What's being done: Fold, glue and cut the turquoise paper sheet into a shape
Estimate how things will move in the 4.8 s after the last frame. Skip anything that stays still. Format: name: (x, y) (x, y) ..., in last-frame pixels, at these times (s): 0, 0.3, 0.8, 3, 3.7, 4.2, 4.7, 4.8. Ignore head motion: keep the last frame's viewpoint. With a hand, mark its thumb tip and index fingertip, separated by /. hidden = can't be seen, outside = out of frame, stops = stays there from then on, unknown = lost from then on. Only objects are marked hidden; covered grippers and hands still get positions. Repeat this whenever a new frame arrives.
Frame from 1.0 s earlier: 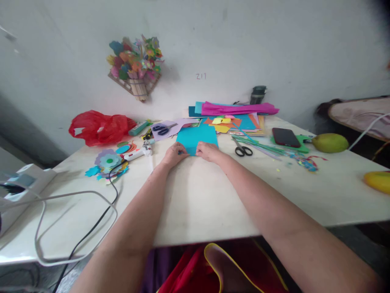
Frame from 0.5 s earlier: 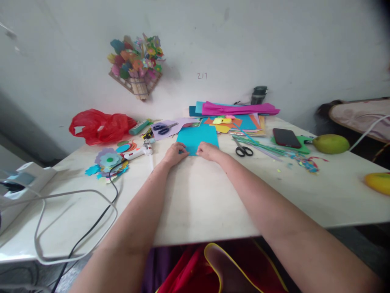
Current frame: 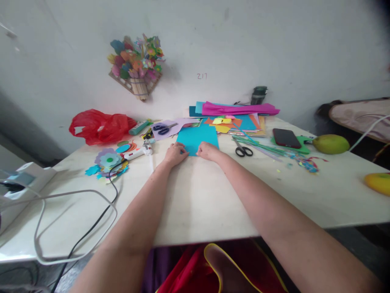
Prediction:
left hand: (188, 153)/(186, 155) (188, 154)/(184, 155) (185, 152)/(183, 152) (201, 154)/(197, 154) (207, 153)/(197, 151) (208, 152)/(198, 150) (201, 152)/(196, 150) (200, 152)/(194, 147)

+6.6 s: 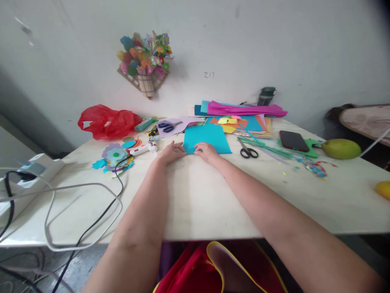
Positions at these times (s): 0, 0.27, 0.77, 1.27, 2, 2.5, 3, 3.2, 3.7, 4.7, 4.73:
left hand: (185, 154)/(185, 153) (186, 155)/(185, 153) (186, 155)/(184, 154) (186, 154)/(183, 154) (186, 154)/(181, 156) (190, 152)/(184, 143) (188, 152)/(183, 143) (187, 152)/(181, 142) (198, 149)/(191, 138) (178, 148)/(176, 140) (178, 147)/(177, 139)
right hand: (195, 152)/(194, 154) (195, 152)/(194, 154) (192, 153)/(192, 153) (191, 152)/(193, 154) (192, 153)/(191, 147) (191, 153)/(192, 142) unknown

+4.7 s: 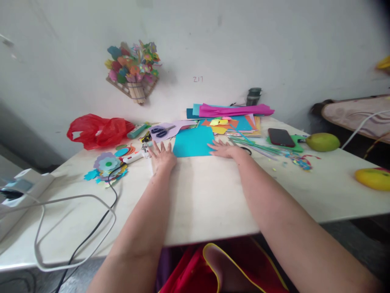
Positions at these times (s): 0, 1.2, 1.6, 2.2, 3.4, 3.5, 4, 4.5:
left hand: (173, 152)/(171, 144) (196, 155)/(197, 148) (197, 152)/(198, 154) (197, 155)/(197, 156) (192, 155)/(191, 156) stops
right hand: (210, 154)/(208, 145) (217, 154)/(215, 153) (212, 150)/(213, 150) (206, 154)/(205, 154) (201, 155)/(201, 155) stops

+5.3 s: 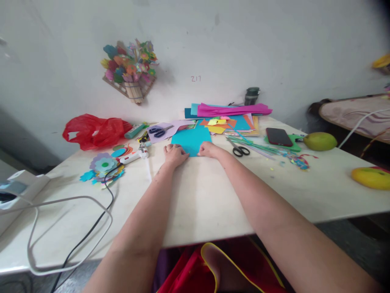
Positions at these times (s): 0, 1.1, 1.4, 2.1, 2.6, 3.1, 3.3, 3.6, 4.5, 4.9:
left hand: (189, 155)/(185, 157) (194, 154)/(190, 149) (194, 153)/(189, 150) (194, 154)/(190, 150) (194, 153)/(189, 149) (195, 154)/(195, 148) (195, 154)/(194, 149) (195, 154)/(191, 148) stops
right hand: (198, 155)/(201, 157) (202, 155)/(204, 156) (206, 155)/(209, 155) unknown

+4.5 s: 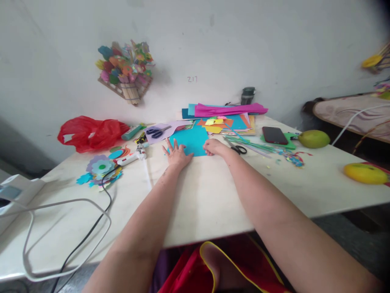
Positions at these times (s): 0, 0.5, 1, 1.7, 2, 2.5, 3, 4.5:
left hand: (192, 154)/(185, 149) (193, 154)/(186, 147) (182, 155)/(179, 156) (182, 158)/(180, 157) (182, 158)/(179, 156) (182, 158)/(180, 157) (183, 158)/(179, 159) (177, 162)/(169, 162)
right hand: (203, 148)/(203, 151) (198, 146)/(195, 146) (203, 153)/(200, 153) (191, 156)/(193, 156) (191, 156)/(193, 156) (190, 157)/(192, 156) stops

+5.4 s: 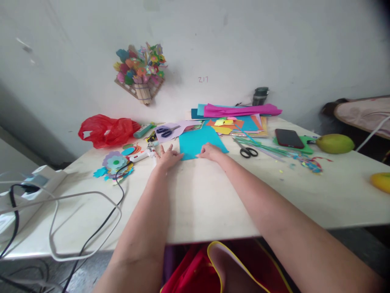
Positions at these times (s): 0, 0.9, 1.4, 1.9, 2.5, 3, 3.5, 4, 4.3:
left hand: (185, 155)/(181, 159) (187, 158)/(185, 159) (194, 157)/(191, 158) (192, 157)/(189, 159) (190, 159)/(187, 159) (186, 159)/(183, 159) stops
right hand: (196, 156)/(202, 155) (196, 157)/(201, 157) (196, 156)/(200, 156) (196, 156)/(198, 156) (194, 158)/(195, 158) (192, 158)/(193, 159) (188, 159)/(190, 160) stops

